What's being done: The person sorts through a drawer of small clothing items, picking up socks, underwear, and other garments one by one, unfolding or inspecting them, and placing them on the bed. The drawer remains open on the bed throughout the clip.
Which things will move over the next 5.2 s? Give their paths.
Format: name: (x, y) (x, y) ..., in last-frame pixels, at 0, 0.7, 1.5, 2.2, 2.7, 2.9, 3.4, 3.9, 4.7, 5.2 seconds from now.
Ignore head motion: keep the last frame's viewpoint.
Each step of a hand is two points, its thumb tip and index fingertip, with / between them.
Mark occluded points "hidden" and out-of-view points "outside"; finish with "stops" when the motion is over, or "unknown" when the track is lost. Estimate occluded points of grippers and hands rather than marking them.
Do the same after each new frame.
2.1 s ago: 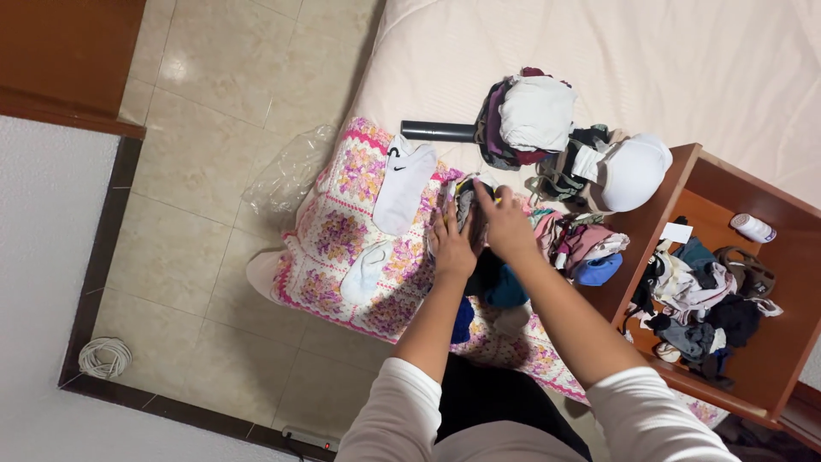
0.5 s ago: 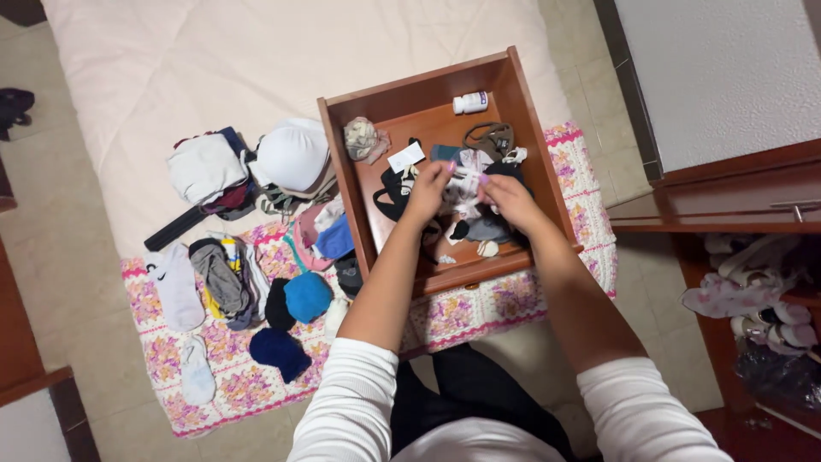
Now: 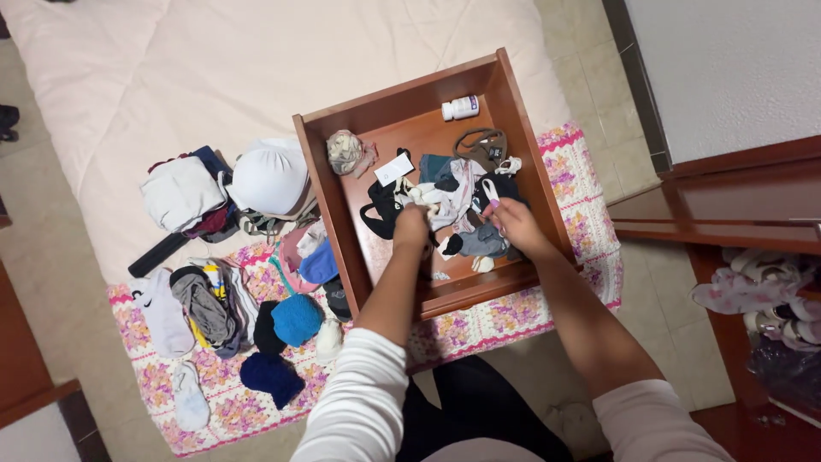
sheer mesh pouch with pink trim: (348, 151) (348, 151) (348, 151) (348, 151) (348, 151) (348, 151) (338, 141) (368, 140) (351, 320) (353, 456)
bundle of cream bra straps: (423, 196) (426, 183) (458, 167) (463, 185) (464, 214) (467, 202) (469, 163) (449, 147) (426, 160) (467, 227)
black strappy thong: (408, 242) (408, 242) (398, 232) (384, 213) (424, 219) (428, 229) (412, 239) stops
left hand: (422, 218)/(427, 214) (409, 175)/(412, 162) (388, 241)/(388, 238) (382, 212)/(388, 200) (420, 234)/(430, 235) (409, 250)/(419, 248) (361, 151)/(345, 132) (379, 139)/(373, 127) (321, 127)/(332, 130) (483, 287)/(465, 194)
right hand: (495, 202)/(485, 213) (447, 187)/(441, 190) (467, 158)/(460, 168) (465, 169)/(457, 173) (447, 209)/(449, 210) (453, 207)/(462, 212) (466, 158)/(462, 175) (452, 122)/(445, 142) (374, 177)/(394, 185) (686, 29)/(653, 59)

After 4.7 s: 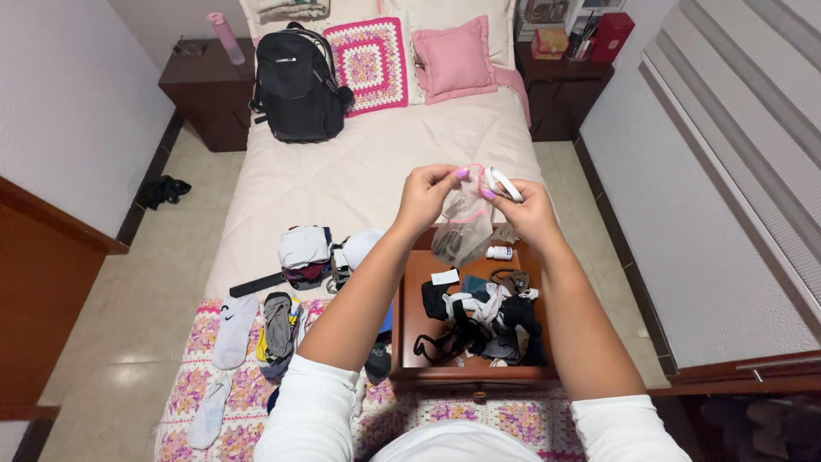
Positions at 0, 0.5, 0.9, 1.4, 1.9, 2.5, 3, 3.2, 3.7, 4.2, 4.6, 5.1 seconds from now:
sheer mesh pouch with pink trim: (464, 225) (451, 273) (466, 286) (443, 278) (443, 276) (442, 284) (468, 251) (437, 236) (466, 273) (409, 248) (439, 282) (442, 244)
bundle of cream bra straps: (504, 190) (521, 185) (505, 188) (498, 190) (484, 194) (536, 196) (488, 239) hidden hidden hidden hidden hidden
left hand: (469, 171)/(470, 176) (521, 223)/(520, 188) (502, 193)/(498, 198) (491, 212)/(487, 212) (475, 207)/(470, 209) (492, 210)/(475, 185) (514, 183)/(484, 182) (543, 240)/(513, 225) (464, 194)/(436, 201) (419, 187)/(406, 211) (418, 216)/(409, 225) (436, 248)/(443, 238)
right hand: (482, 193)/(488, 199) (565, 125)/(562, 131) (504, 190)/(481, 166) (513, 185)/(506, 148) (464, 202)/(455, 195) (532, 179)/(522, 169) (479, 222)/(483, 220) (466, 228)/(459, 228) (453, 267)/(468, 267) (441, 285)/(440, 225) (451, 248)/(447, 248) (454, 243)/(447, 224)

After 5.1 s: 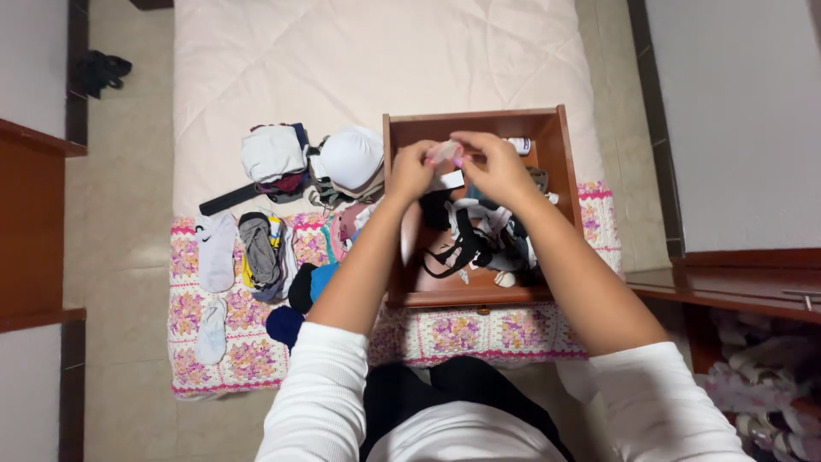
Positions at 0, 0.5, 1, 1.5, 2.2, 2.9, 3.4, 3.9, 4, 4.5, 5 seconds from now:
sheer mesh pouch with pink trim: (443, 158) (421, 147) (432, 162) stops
white and navy clothing tag: (449, 181) (449, 181) (454, 166) (396, 212) (220, 308) (198, 320) stops
black strappy thong: (459, 248) (459, 248) (459, 248) (459, 248) (459, 248) (459, 248) (459, 248) (491, 240) (488, 242) (438, 223) (445, 255)
gray underwear: (521, 253) (521, 253) (521, 253) (521, 253) (521, 253) (521, 253) (521, 253) (521, 253) (521, 253) (530, 261) (549, 246)
left hand: (435, 159)/(444, 145) (425, 159)/(421, 151) (452, 171)/(455, 167) (397, 205)/(393, 194) (211, 324)/(208, 322) (217, 328)/(196, 324) (395, 254)/(397, 247) (495, 254)/(477, 237) (486, 249)/(481, 247) (437, 248)/(429, 235) (502, 284)/(509, 262)
right hand: (459, 164)/(450, 137) (503, 209)/(499, 198) (489, 207)/(485, 201) (400, 193)/(397, 185) (215, 300)/(218, 287) (297, 314)/(299, 308) (425, 247)/(422, 245) (555, 233)/(552, 234) (548, 234)/(546, 235) (529, 282)/(526, 261) (559, 260)/(559, 252)

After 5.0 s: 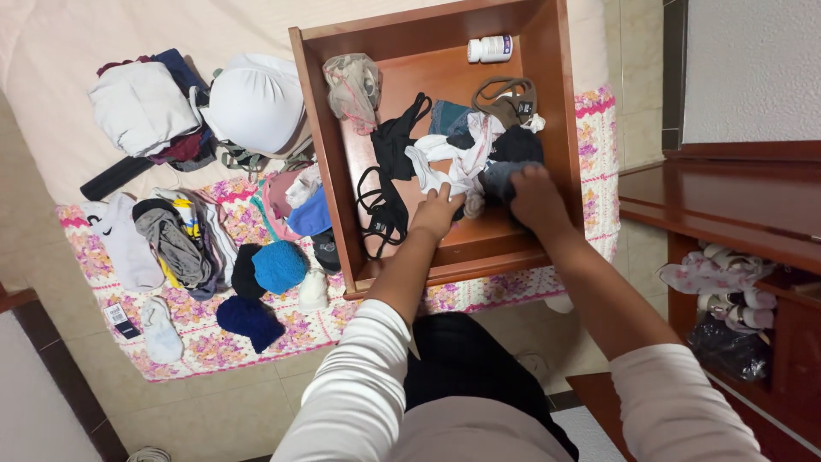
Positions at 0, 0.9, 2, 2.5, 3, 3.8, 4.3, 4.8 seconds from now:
sheer mesh pouch with pink trim: (353, 89) (353, 89) (409, 117) (414, 152) (427, 160) (365, 80) (333, 91) (333, 91)
black bralette: (396, 142) (396, 142) (396, 142) (396, 142) (396, 142) (396, 142) (395, 126) (374, 143)
brown strappy underwear: (505, 101) (505, 101) (505, 101) (505, 101) (505, 101) (498, 96) (493, 92) (485, 95)
small pale pink strap bundle: (442, 205) (448, 179) (436, 122) (473, 145) hidden hidden hidden hidden
small black fabric piece: (446, 196) (425, 186) (425, 204) stops
left hand: (455, 226)/(462, 198) (431, 196)/(431, 192) (407, 85)/(406, 113) (404, 127)/(407, 126) (394, 161)/(399, 162) (340, 80)/(334, 65) (387, 133)/(394, 116) (363, 142)/(356, 132)
right hand: (518, 196)/(518, 186) (454, 187)/(454, 176) (420, 110)/(416, 103) (463, 133)/(461, 132) (388, 170)/(388, 183) (481, 65)/(477, 46) (510, 94)/(507, 82) (489, 110)/(509, 89)

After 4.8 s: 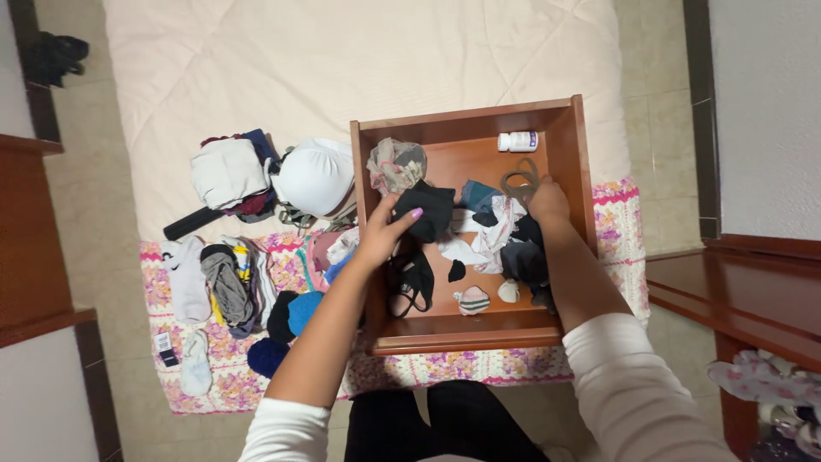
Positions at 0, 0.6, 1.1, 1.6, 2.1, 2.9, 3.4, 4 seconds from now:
black bralette: (425, 210) (424, 245) (416, 324) (408, 389) (331, 350) (281, 254) (233, 194) (204, 160)
brown strappy underwear: (523, 185) (549, 207) (545, 259) (503, 252) stops
left hand: (416, 209)/(411, 201) (424, 254)/(417, 222) (397, 331)/(407, 310) outside/(387, 435) (158, 375)/(222, 328) (247, 258)/(264, 236) (213, 201)/(227, 194) (211, 182)/(201, 182)
right hand: (526, 197)/(544, 182) (577, 202)/(583, 205) (549, 279)/(526, 267) outside/(442, 299) (422, 393)/(417, 342) (284, 246)/(271, 241) (247, 184)/(251, 174) (245, 191)/(216, 167)

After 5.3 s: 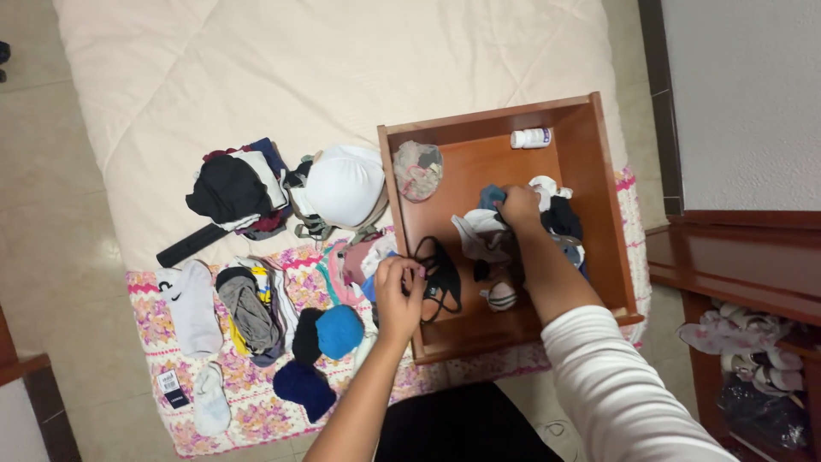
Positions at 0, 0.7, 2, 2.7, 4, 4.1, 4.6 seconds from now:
teal underwear: (494, 198) (546, 341) (417, 371) (372, 286) (362, 240) (364, 241) (374, 258)
black lace underwear: (562, 217) (562, 217) (562, 217) (562, 217) (540, 202) (541, 201) (579, 204)
left hand: (421, 270)/(416, 269) (508, 364)/(432, 311) (387, 354)/(406, 354) (358, 276)/(367, 267) (381, 268)/(391, 239) (387, 271)/(387, 238) (438, 266)/(428, 241)
right hand: (495, 201)/(499, 192) (510, 312)/(510, 284) (475, 311)/(437, 319) (373, 275)/(373, 269) (550, 219)/(549, 211) (543, 218)/(537, 216) (611, 196)/(611, 193)

